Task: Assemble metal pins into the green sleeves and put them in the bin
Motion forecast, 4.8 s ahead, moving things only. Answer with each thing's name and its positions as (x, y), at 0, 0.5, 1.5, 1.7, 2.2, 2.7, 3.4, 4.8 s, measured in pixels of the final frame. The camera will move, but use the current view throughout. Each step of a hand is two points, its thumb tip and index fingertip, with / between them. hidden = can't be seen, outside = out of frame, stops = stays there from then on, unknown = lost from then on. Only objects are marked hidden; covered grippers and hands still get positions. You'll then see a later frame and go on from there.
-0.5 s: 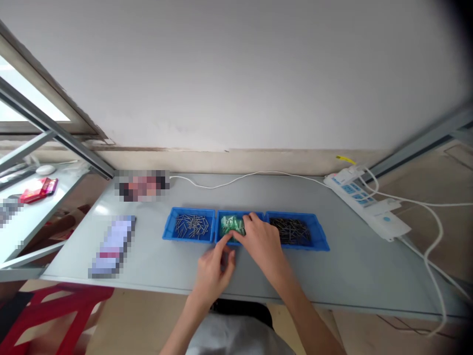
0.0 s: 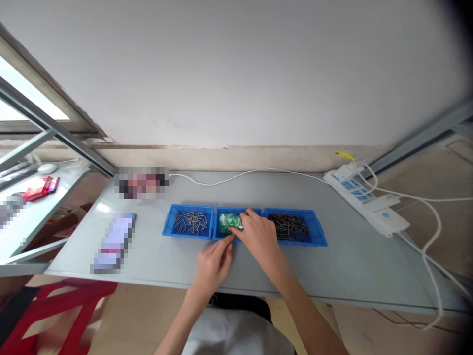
bunch of green plastic packets: (230, 222) (231, 221) (232, 221) (232, 219) (235, 219) (236, 218) (223, 255) (224, 258)
left hand: (229, 246)/(236, 237) (230, 248)/(236, 237) (230, 249)/(236, 238) (229, 249)/(235, 238) (227, 248)/(232, 235) (221, 252)/(223, 242) (217, 259)/(207, 239) (207, 259)/(200, 242)
right hand: (232, 226)/(242, 224) (233, 227)/(241, 222) (234, 226)/(237, 217) (235, 224)/(237, 214) (236, 221)/(238, 212) (236, 220)/(241, 211) (229, 257)/(226, 250) (241, 262)/(244, 247)

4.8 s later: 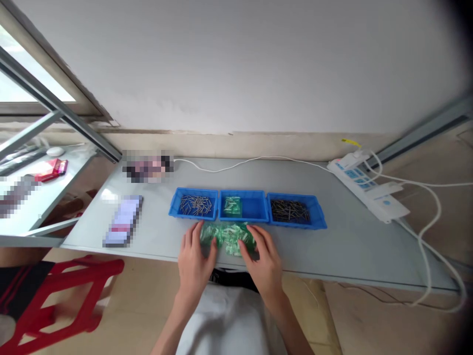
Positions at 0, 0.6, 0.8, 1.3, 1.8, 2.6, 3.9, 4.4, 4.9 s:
bunch of green plastic packets: (228, 237) (229, 240) (226, 240) (207, 238) (191, 238) stops
left hand: (211, 238)/(205, 222) (232, 251)/(227, 231) (232, 250)/(227, 228) (204, 248)/(205, 230) (183, 240)/(184, 227) (197, 236)/(190, 220) (223, 261)/(235, 259) (227, 255)/(238, 253) (227, 255)/(239, 251)
right hand: (244, 241)/(247, 227) (248, 243)/(248, 231) (242, 244)/(241, 232) (216, 246)/(215, 233) (210, 251)/(210, 231) (217, 246)/(208, 241) (231, 207)/(240, 202) (232, 209)/(240, 205) (233, 205)/(236, 198)

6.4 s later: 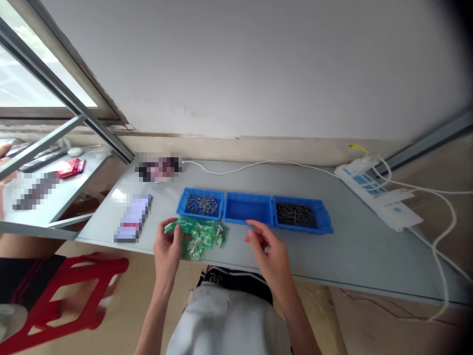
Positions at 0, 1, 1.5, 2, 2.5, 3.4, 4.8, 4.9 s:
left hand: (181, 224)/(177, 222) (183, 223)/(185, 220) (186, 226)/(179, 215) (178, 228)/(172, 225) (170, 244)/(174, 239) (215, 253)/(219, 276) (182, 243)/(188, 241) (193, 244)/(200, 248)
right hand: (249, 231)/(245, 223) (197, 259)/(193, 252) (201, 252)/(195, 242) (200, 251)/(196, 245) (214, 246)/(207, 246) (272, 263)/(270, 285) (267, 242)/(264, 238) (278, 244)/(274, 240)

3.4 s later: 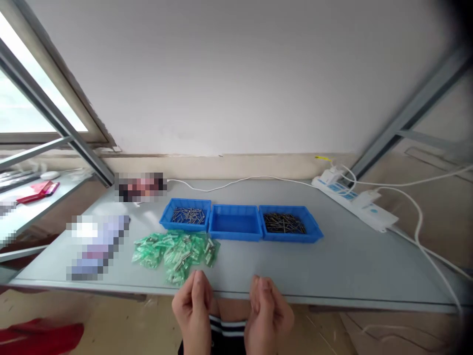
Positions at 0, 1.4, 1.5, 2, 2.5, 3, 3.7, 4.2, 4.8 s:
left hand: (197, 271)/(202, 306) (158, 262)/(165, 261) (171, 262)/(180, 269) (226, 258)/(229, 244) (226, 259)/(226, 235) (225, 261)/(227, 238) (226, 256)/(230, 242) (226, 260)/(231, 243) (233, 261)/(236, 241)
right hand: (264, 278)/(266, 312) (257, 254)/(254, 252) (268, 254)/(265, 254) (261, 263)/(258, 247) (254, 254)/(250, 237) (262, 254)/(258, 239) (279, 251)/(283, 235) (278, 249)/(283, 233) (277, 253)/(276, 241)

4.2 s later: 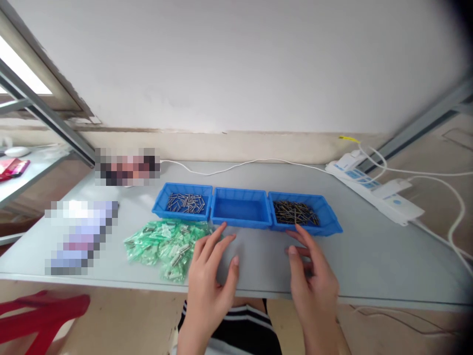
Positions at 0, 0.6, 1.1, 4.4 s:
left hand: (231, 256)/(237, 237) (238, 257)/(243, 235) (216, 259)/(229, 257) (226, 256)/(218, 286)
right hand: (293, 246)/(297, 226) (292, 249)/(288, 234) (291, 246)/(288, 238) unknown

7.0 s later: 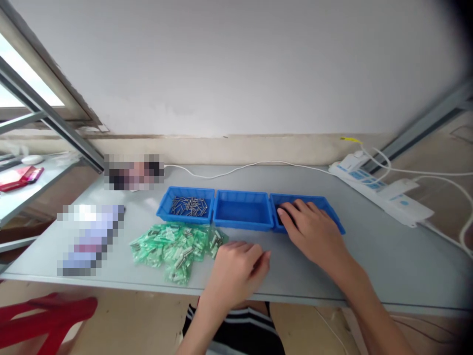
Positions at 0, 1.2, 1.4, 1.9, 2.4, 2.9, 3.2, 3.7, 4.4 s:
handful of dark metal pins: (294, 214) (295, 218) (293, 218) (294, 209) (296, 201) (310, 197) (285, 226) hidden hidden
left hand: (263, 251)/(256, 270) (261, 251)/(253, 269) (261, 251)/(253, 269) (261, 250)/(253, 268) (261, 250)/(254, 269) (260, 248)/(252, 268) (253, 247)/(245, 272) (239, 247)/(236, 277) (248, 246)/(243, 273)
right hand: (282, 211)/(283, 212) (280, 212)/(291, 225) (276, 211)/(296, 220) (277, 201)/(298, 214) (283, 192)/(299, 208) (292, 183)/(310, 205) (268, 208)/(285, 235) (239, 234)/(249, 253) (238, 237)/(242, 248)

